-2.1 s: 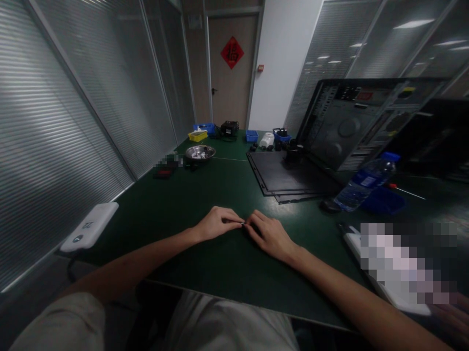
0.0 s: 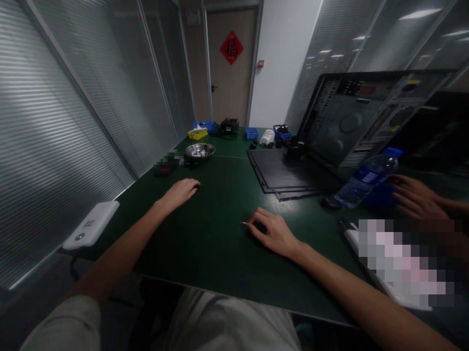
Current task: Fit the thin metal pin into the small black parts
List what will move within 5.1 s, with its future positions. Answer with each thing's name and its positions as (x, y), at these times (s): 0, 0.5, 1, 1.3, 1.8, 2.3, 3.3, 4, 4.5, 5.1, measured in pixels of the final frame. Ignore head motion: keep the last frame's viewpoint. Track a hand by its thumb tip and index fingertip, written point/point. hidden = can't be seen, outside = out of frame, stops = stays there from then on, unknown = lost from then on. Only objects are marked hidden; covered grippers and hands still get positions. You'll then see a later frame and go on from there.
small black part: hidden hidden hidden hidden (145, 179) (146, 179) (144, 181) (241, 219) stops
left hand: (195, 191)/(200, 187) (152, 185)/(153, 182) (150, 185)/(150, 183) (148, 184)/(149, 183) (145, 182)/(147, 180) (145, 183)/(148, 180) (144, 184)/(144, 183) (240, 223)/(240, 221) stops

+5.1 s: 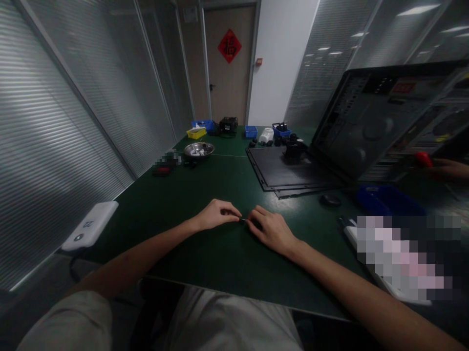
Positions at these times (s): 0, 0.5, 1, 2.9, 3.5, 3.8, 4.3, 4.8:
left hand: (239, 220)/(242, 218) (241, 223)/(243, 220) (239, 213)/(242, 211) (149, 181)/(152, 179) (147, 180)/(151, 179) (147, 180)/(150, 180) (161, 181)/(160, 178) (236, 216)/(238, 213)

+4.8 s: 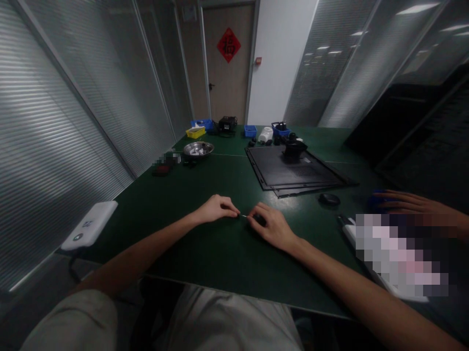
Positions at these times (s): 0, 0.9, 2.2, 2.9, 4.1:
left hand: (235, 215)/(238, 213) (238, 222)/(241, 218) (241, 224)/(244, 220) (240, 215)/(244, 214) (161, 179)/(163, 175)

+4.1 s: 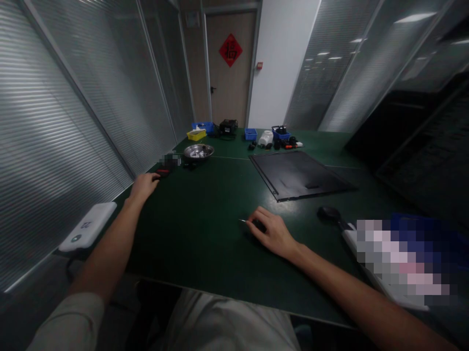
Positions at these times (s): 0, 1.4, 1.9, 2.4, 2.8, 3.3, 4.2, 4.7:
small black part: hidden (144, 179) (169, 186) (199, 195) (229, 204) (241, 223) stops
left hand: (161, 181)/(162, 177) (142, 182)/(143, 180) unknown

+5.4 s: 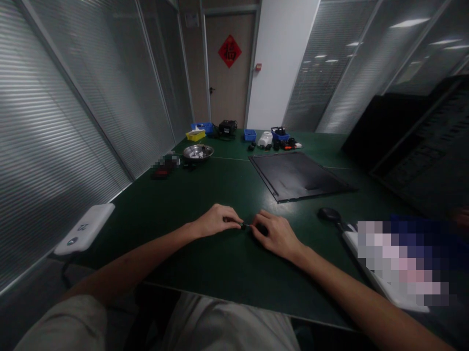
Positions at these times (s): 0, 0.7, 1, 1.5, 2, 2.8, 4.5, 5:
small black part: (244, 226) (243, 225) (242, 225) (242, 220) (237, 216) (213, 193) hidden hidden
left hand: (240, 229)/(245, 225) (241, 229)/(244, 224) (241, 229)/(245, 224) (241, 220)/(244, 221) (236, 216)/(243, 215) (212, 198)/(217, 192) unknown

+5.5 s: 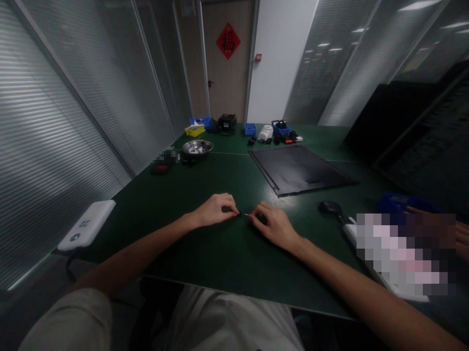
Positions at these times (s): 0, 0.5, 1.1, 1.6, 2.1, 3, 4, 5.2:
left hand: (237, 216)/(239, 216) (239, 218)/(244, 213) (241, 222)/(243, 217) (242, 223)/(244, 217) (242, 218)/(243, 216) (239, 217)/(243, 214) (148, 178)/(148, 175) (144, 179)/(146, 177)

